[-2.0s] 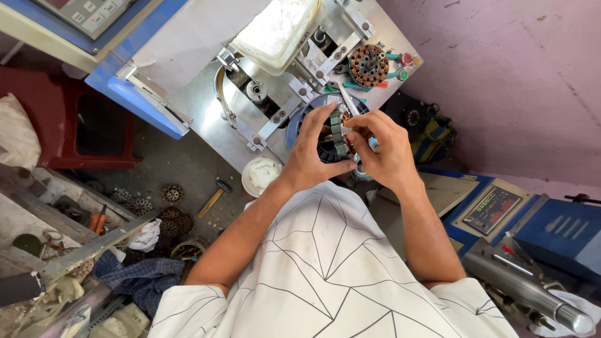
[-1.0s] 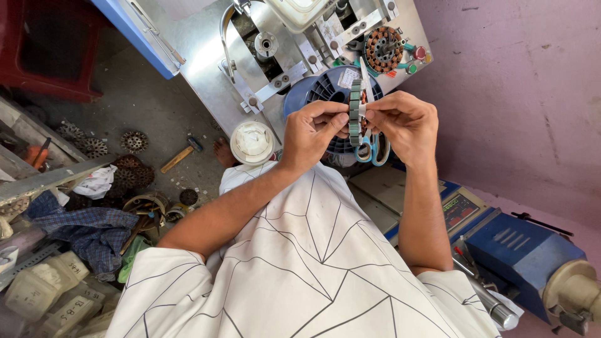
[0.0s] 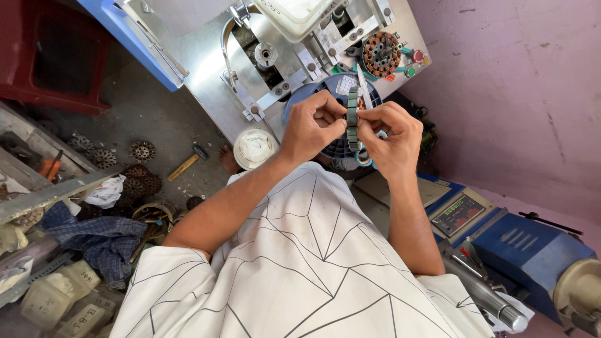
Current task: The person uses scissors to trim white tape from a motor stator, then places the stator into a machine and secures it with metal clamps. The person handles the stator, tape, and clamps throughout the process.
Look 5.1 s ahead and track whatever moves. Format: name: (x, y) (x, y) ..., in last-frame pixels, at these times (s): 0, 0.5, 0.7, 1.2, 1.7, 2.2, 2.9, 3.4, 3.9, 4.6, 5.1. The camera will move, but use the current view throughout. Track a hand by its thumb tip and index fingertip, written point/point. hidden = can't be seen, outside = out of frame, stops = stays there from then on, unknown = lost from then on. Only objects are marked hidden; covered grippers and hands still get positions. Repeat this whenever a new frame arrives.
scissors with blue handles: (366, 101) (377, 116) (380, 111) (380, 113) (391, 145) (355, 150) (359, 146) (360, 147) (382, 124) (367, 133) (367, 133)
small white piece of insulating tape: hidden hidden hidden hidden (337, 41) (343, 76) (348, 76) (349, 76) (364, 92) (365, 136) (373, 144)
left hand: (343, 119)/(342, 112) outside outside outside (344, 54)/(339, 31) (349, 80)/(346, 66) (353, 81)/(349, 66) (355, 81)/(350, 68) (359, 90)/(357, 81) (357, 127)/(367, 121) (365, 143)/(365, 141)
right hand: (362, 119)/(361, 112) (373, 139)/(379, 127) (376, 144)/(384, 130) (368, 146)/(385, 130) (368, 173)/(372, 162) (339, 184)/(343, 168) (343, 181)/(347, 166) (344, 183)/(349, 170) (369, 157)/(383, 148) (372, 140)/(375, 139) (379, 147)/(383, 143)

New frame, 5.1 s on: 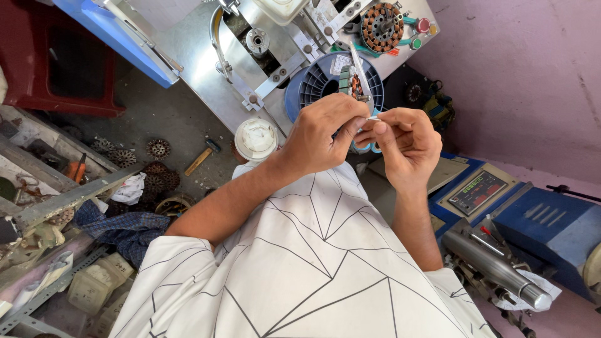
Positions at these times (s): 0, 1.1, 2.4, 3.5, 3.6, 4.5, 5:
copper-wound stator with shaft and white insulation: (351, 84) (352, 100) (355, 100) (358, 101) (360, 106) (360, 98) (349, 74)
scissors with blue handles: (364, 92) (364, 92) (364, 92) (364, 92) (364, 92) (384, 96) outside
small white piece of insulating tape: (372, 118) (361, 82) (359, 94) hidden hidden hidden hidden
left hand: (363, 118)/(363, 116) (370, 135)/(354, 55) (368, 139)/(354, 64) (338, 108)/(348, 72) (339, 108)/(349, 71) (356, 101)/(360, 57) (340, 71)/(335, 53)
right hand: (379, 121)/(382, 117) (367, 88)/(368, 77) (364, 94)/(365, 89) (360, 106)/(359, 97) (358, 131)/(363, 116) (389, 123)/(408, 96) (443, 12)/(446, 0)

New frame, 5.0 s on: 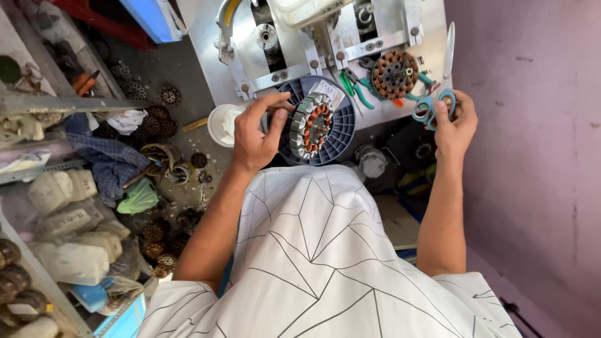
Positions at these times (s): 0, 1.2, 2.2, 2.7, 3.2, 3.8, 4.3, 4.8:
translucent plastic tub of white insulation pieces: (310, 9) (391, 17) (149, 242) (110, 255) (42, 228) outside outside outside
plastic lid marked 15-BS: hidden hidden (146, 108) (66, 277) outside outside outside outside
left hand: (286, 110)/(287, 93) (344, 47)/outside (2, 317)/(7, 275) outside outside outside outside outside
right hand: (437, 103)/(445, 93) (481, 57)/(437, 36) (165, 182)/(151, 152) (48, 265)/outside outside outside outside outside

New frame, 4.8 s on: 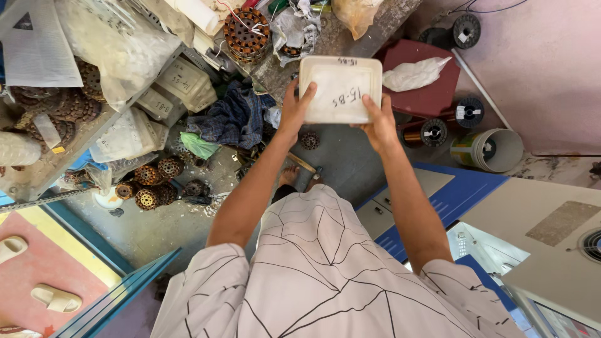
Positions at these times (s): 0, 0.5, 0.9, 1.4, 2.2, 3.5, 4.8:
translucent plastic tub of white insulation pieces: (340, 92) (344, 69) (346, 70) (396, 78) stops
plastic lid marked 15-BS: (340, 89) (344, 66) (347, 65) (400, 75) stops
left hand: (314, 84)/(298, 79) (320, 57)/(309, 57) (320, 59)/(310, 61) (349, 133)/(344, 127) outside outside outside
right hand: (367, 98)/(370, 94) (370, 70)/(371, 69) (378, 69)/(376, 71) (408, 182)/(402, 183) outside/(369, 337) outside outside

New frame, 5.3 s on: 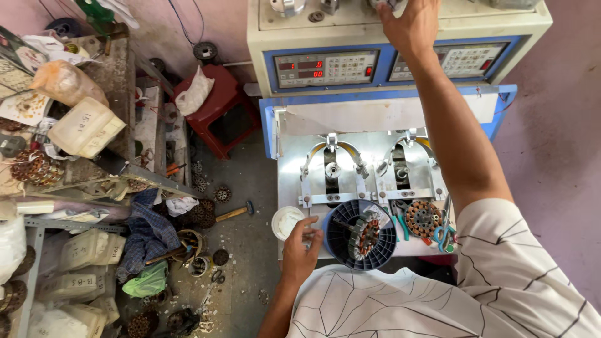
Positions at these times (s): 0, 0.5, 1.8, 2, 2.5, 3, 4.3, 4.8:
copper-wound stator with shaft and white insulation: (365, 235) (365, 235) (374, 250) (372, 249) (352, 231) (343, 233) (303, 281) (304, 273)
large round metal clamp fixture: hidden outside (417, 258) (417, 259) (407, 258) (388, 249) outside outside
left hand: (320, 231)/(315, 219) (299, 227)/(298, 221) (385, 254)/(391, 224) (389, 245)/(394, 228) (380, 236)/(385, 202) (362, 228)/(365, 211) (308, 259)/(304, 245) (311, 254)/(305, 238)

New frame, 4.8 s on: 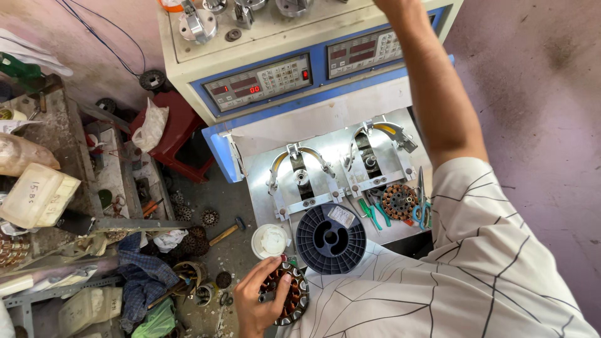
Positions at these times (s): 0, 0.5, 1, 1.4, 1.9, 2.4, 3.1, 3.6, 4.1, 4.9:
copper-wound stator with shaft and white insulation: (285, 294) (285, 289) (278, 250) (277, 244) (282, 245) (283, 243) (285, 243) (310, 206) (318, 194) (324, 203)
small slotted metal clamp block: hidden hidden (335, 216) (320, 243) (324, 246) (324, 243) (321, 243) (329, 207) (339, 201) (341, 206)
left hand: (285, 275)/(277, 259) (289, 271)/(282, 256) (282, 232)/(275, 218) (283, 229)/(273, 215) (286, 232)/(276, 216) (285, 231)/(276, 217) (288, 231)/(279, 215) (320, 181)/(306, 178) (330, 169)/(319, 188) (334, 177)/(323, 171)

